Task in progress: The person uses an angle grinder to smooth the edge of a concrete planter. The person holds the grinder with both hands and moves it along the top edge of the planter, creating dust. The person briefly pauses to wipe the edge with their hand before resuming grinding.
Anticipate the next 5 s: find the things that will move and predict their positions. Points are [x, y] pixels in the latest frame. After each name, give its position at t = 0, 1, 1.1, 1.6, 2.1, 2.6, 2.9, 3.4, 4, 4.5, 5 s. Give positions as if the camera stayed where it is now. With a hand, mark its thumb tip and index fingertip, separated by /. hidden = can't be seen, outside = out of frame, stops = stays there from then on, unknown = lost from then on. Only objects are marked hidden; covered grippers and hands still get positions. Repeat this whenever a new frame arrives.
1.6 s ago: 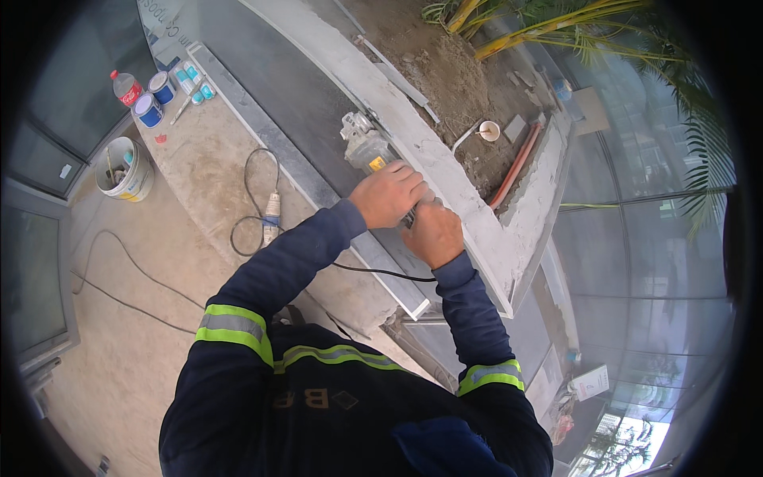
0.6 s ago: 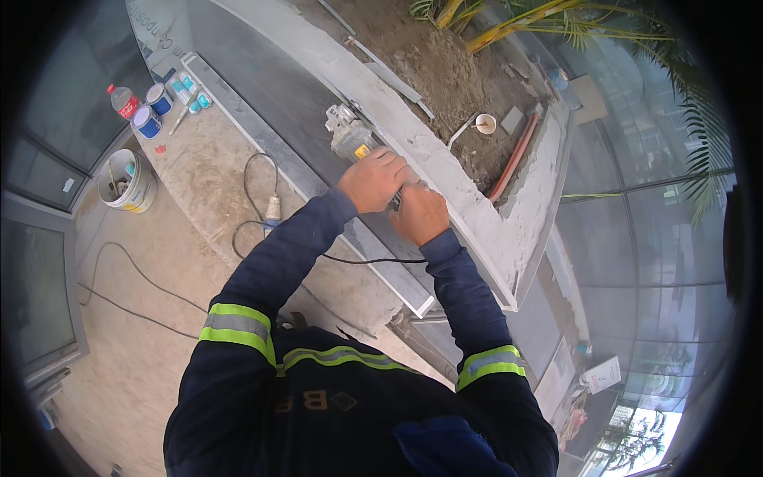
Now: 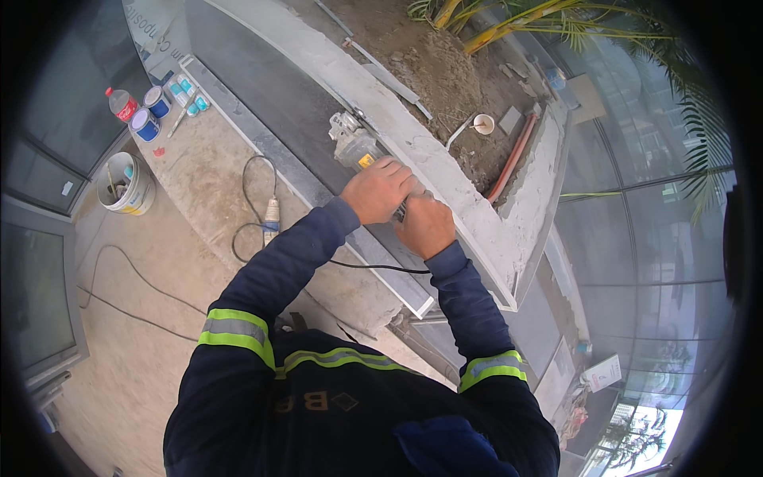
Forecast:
grey corded angle grinder: [368, 161] [358, 148] [365, 155] [366, 157] [381, 173] [363, 150] [384, 175] [366, 154] [374, 164] [383, 175] [383, 177]
left hand: [392, 200]/[407, 185] [386, 185]/[399, 170] [393, 190]/[405, 181] [391, 194]/[405, 182] [410, 207]/[419, 201] [392, 186]/[403, 176] [415, 210]/[421, 201] [393, 189]/[404, 179] [401, 199]/[413, 190] [414, 210]/[421, 202] [417, 212]/[421, 204]
right hand: [399, 221]/[411, 213] [392, 207]/[402, 198] [398, 215]/[408, 205] [401, 217]/[410, 209] [413, 234]/[425, 223] [401, 208]/[406, 202] [416, 237]/[429, 221] [400, 211]/[407, 206] [408, 222]/[416, 215] [414, 239]/[428, 227] [416, 240]/[430, 224]

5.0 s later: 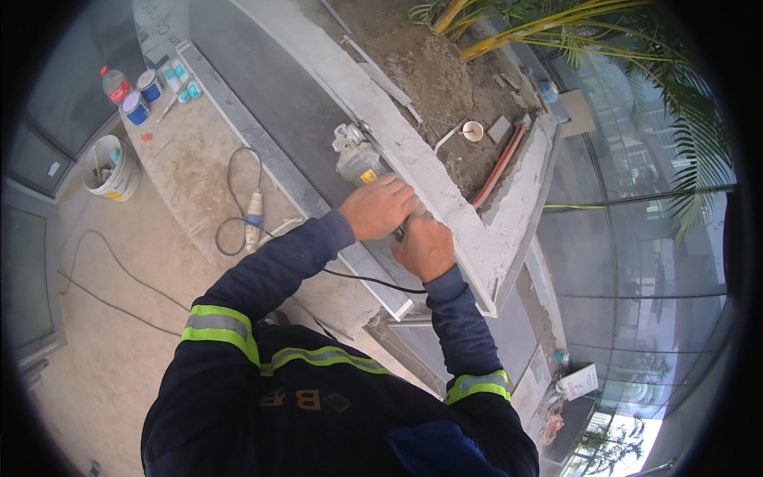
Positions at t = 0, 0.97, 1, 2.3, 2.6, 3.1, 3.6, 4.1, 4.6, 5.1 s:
grey corded angle grinder: [370, 176] [354, 162] [354, 162] [357, 164] [359, 169] [365, 175] [356, 158] [360, 171] [367, 181] [357, 160]
left hand: [401, 213]/[406, 206] [377, 202]/[397, 188] [375, 201]/[396, 187] [377, 210]/[401, 192] [381, 213]/[404, 198] [386, 221]/[409, 205] [375, 198]/[394, 183] [382, 214]/[404, 200] [386, 227]/[410, 211] [376, 200]/[399, 188]
right hand: [399, 241]/[413, 226] [386, 227]/[401, 206] [387, 226]/[400, 206] [388, 231]/[404, 212] [386, 239]/[406, 217] [396, 243]/[412, 224] [391, 216]/[399, 201] [400, 234]/[407, 220] [408, 245]/[412, 234] [393, 218]/[398, 205]

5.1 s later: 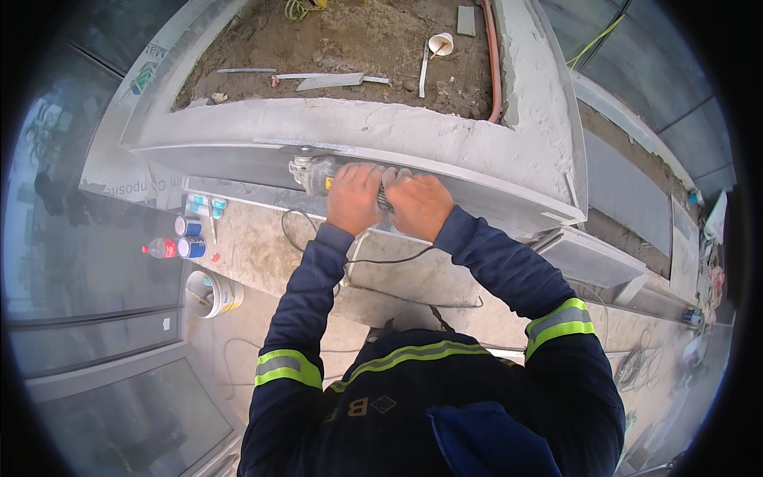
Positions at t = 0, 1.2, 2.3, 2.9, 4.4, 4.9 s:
grey corded angle grinder: [333, 180] [353, 191] [343, 181] [342, 181] [346, 183] [365, 194]
left hand: [382, 192]/[386, 170] [406, 205]/[409, 182] [393, 197]/[396, 174] [392, 193]/[396, 174] [397, 194]/[401, 173] [418, 207]/[423, 188]
right hand: [401, 201]/[397, 186] [424, 223]/[424, 195] [411, 210]/[409, 183] [411, 205]/[408, 184] [416, 205]/[412, 188] [443, 217]/[441, 202]

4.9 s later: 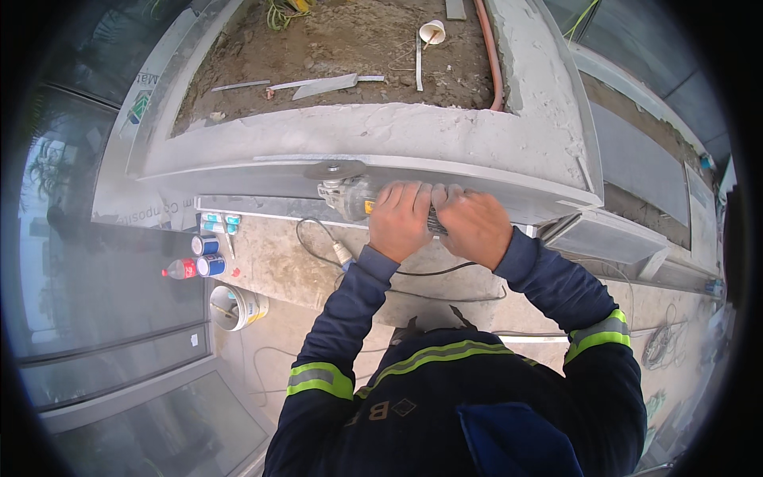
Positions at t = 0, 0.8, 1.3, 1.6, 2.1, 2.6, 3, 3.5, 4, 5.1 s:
grey corded angle grinder: [370, 203] [369, 202] [380, 204] [362, 195] [380, 205] [360, 192] [379, 205] [386, 205] [365, 192] [388, 205]
left hand: [426, 208]/[428, 189] [426, 207]/[426, 188] [436, 211]/[440, 192] [418, 201]/[417, 183] [435, 214]/[440, 193] [413, 200]/[414, 181] [434, 210]/[439, 191] [442, 213]/[447, 191] [418, 199]/[420, 180] [443, 215]/[449, 194]
right hand: [452, 218]/[449, 202] [453, 218]/[448, 201] [463, 223]/[459, 206] [440, 211]/[436, 194] [462, 223]/[459, 207] [435, 209]/[430, 194] [460, 225]/[457, 202] [465, 231]/[464, 202] [441, 208]/[435, 191] [472, 225]/[467, 206]

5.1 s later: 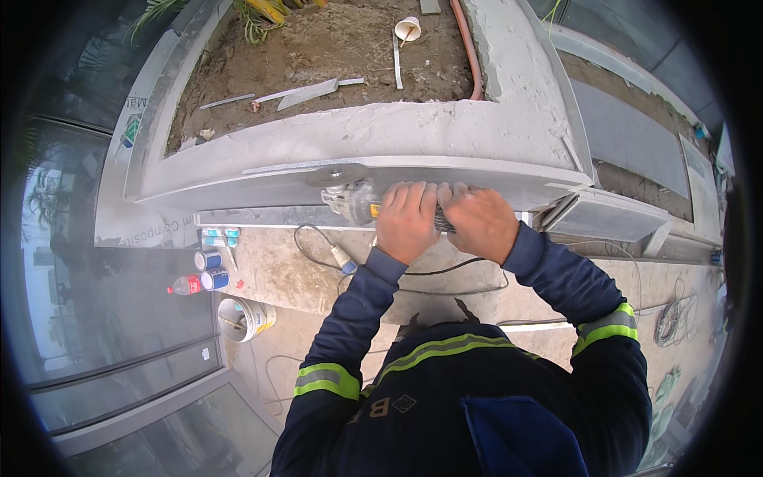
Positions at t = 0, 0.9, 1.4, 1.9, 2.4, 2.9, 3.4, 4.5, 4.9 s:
grey corded angle grinder: [374, 205] [369, 201] [380, 204] [369, 198] [363, 193] [382, 204] [388, 204] [369, 196] [392, 206]
left hand: [430, 210]/[433, 189] [422, 203]/[424, 185] [432, 207]/[436, 187] [424, 201]/[425, 181] [416, 197]/[415, 177] [438, 206]/[439, 186] [442, 209]/[445, 189] [423, 198]/[422, 178] [449, 209]/[449, 191]
right hand: [460, 217]/[452, 199] [450, 211]/[444, 195] [460, 224]/[455, 196] [451, 210]/[444, 190] [440, 204]/[433, 185] [465, 218]/[458, 193] [472, 221]/[464, 197] [448, 207]/[441, 188] [475, 223]/[469, 199]

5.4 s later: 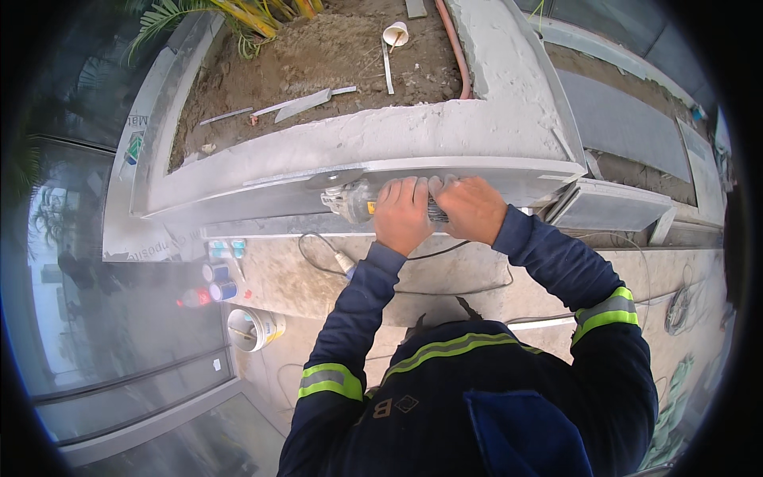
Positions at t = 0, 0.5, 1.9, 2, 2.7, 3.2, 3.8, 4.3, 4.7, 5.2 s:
grey corded angle grinder: [371, 202] [368, 199] [372, 199] [373, 201] [384, 195] [406, 198] [412, 202] [403, 202] [396, 197] [416, 206]
left hand: [427, 202]/[424, 184] [421, 199]/[421, 180] [426, 202]/[426, 184] [426, 203]/[426, 185] [432, 201]/[430, 179] [453, 200]/[449, 185] [459, 203]/[457, 186] [452, 199]/[450, 184] [444, 197]/[441, 182] [465, 203]/[462, 187]
right hand: [452, 210]/[445, 190] [446, 207]/[437, 184] [453, 210]/[445, 186] [452, 210]/[444, 186] [456, 212]/[450, 185] [478, 218]/[470, 189] [483, 221]/[478, 191] [476, 220]/[470, 190] [467, 215]/[463, 187] [489, 221]/[483, 193]

